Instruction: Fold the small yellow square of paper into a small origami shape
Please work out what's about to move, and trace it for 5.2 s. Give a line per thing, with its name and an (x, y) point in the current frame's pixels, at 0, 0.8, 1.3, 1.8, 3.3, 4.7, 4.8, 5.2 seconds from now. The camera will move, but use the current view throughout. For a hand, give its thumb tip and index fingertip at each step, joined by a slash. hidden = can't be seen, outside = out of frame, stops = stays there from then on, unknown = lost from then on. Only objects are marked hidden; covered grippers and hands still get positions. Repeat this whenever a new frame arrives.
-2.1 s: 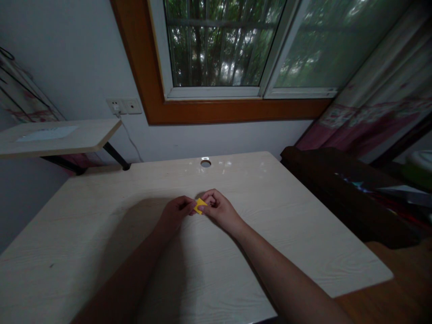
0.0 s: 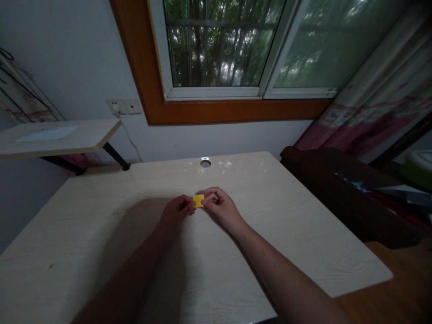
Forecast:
left hand: (195, 203)/(194, 207) (197, 205)/(194, 210) (195, 203)/(194, 205) (194, 201)/(191, 196) (195, 202)/(194, 206) (196, 202)/(194, 205) stops
right hand: (203, 202)/(204, 195) (204, 202)/(204, 195) (202, 204)/(201, 199) (202, 203)/(203, 200) (200, 206)/(202, 206) stops

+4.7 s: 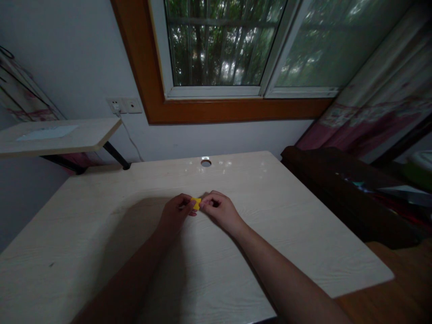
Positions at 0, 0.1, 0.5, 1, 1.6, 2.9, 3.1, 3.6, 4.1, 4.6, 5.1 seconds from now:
left hand: (196, 201)/(194, 204) (195, 200)/(193, 202) (194, 201)/(192, 202) (196, 204)/(195, 210) (197, 207)/(198, 214) stops

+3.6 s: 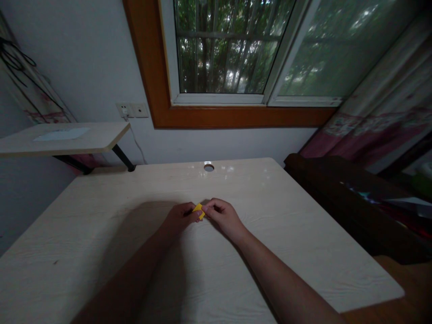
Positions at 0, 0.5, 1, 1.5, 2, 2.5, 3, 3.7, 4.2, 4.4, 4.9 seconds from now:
small yellow folded paper: (199, 211) (198, 210) (199, 210) (200, 212) (200, 206) (199, 204) (200, 204) (203, 208) (203, 206) stops
left hand: (200, 213)/(199, 218) (198, 209)/(199, 214) (200, 212)/(199, 216) (199, 211)/(201, 216) (201, 213)/(200, 214) (199, 209)/(196, 212) (199, 210)/(196, 210) (201, 212)/(199, 216) (200, 209)/(199, 215) (199, 209)/(197, 214) (199, 208)/(198, 206)

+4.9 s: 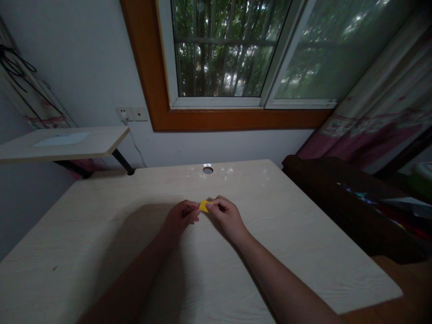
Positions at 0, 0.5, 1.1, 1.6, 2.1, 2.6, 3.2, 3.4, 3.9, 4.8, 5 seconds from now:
small yellow folded paper: (204, 206) (202, 209) (201, 207) (201, 209) (200, 215) (201, 217) (202, 216) (202, 215) (199, 206) (202, 207) (202, 207)
left hand: (199, 212)/(198, 210) (198, 213)/(197, 217) (197, 210)/(196, 215) (200, 216)/(198, 220) (200, 219)/(199, 226) (202, 219)/(200, 225) (202, 218)/(201, 225) (201, 217)/(200, 223) (197, 209)/(198, 216) (196, 212)/(200, 205) (199, 215)/(201, 207)
right hand: (209, 205)/(208, 210) (207, 206)/(206, 211) (206, 207)/(205, 208) (206, 209)/(207, 213) (204, 212)/(203, 215) (202, 212)/(201, 216) (204, 210)/(203, 216) (204, 209)/(202, 215) (208, 204)/(206, 209) (208, 206)/(208, 211) (207, 207)/(208, 212)

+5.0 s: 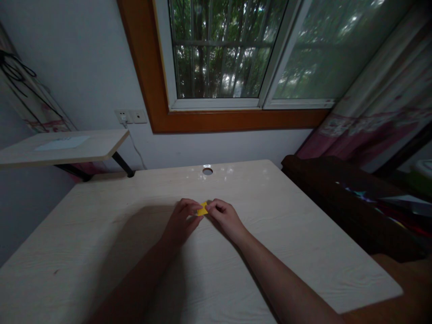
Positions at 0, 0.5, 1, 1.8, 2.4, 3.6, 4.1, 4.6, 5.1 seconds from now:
left hand: (200, 216)/(201, 209) (196, 211)/(197, 211) (199, 215)/(197, 213) (197, 211)/(196, 215) (195, 210)/(193, 202) (197, 215)/(198, 215) (197, 213)/(192, 202) (192, 209)/(198, 208) (193, 208)/(190, 203)
right hand: (208, 208)/(209, 213) (208, 207)/(207, 210) (205, 209)/(209, 209) (204, 214)/(201, 212) (203, 215)/(201, 212) (206, 211)/(206, 211) (205, 211)/(208, 203) (207, 210)/(205, 211) (205, 209)/(204, 203)

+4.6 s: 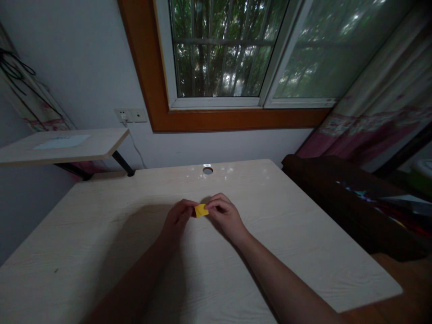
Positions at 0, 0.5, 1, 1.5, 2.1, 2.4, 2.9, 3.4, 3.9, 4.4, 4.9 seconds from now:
left hand: (192, 208)/(198, 207) (194, 207)/(190, 202) (199, 213)/(199, 214) (200, 215)/(199, 220) (198, 213)/(197, 217) (198, 214)/(198, 219) (195, 211)/(194, 213) (197, 211)/(197, 214) (196, 208)/(197, 213) (199, 213)/(199, 212) (201, 214)/(199, 216)
right hand: (208, 209)/(206, 210) (206, 208)/(205, 202) (205, 210)/(205, 204) (206, 211)/(206, 205) (204, 211)/(204, 204) (204, 213)/(204, 207) (210, 206)/(213, 203) (208, 207)/(209, 203) (207, 208)/(208, 204) (204, 211)/(206, 209) (203, 212)/(205, 213)

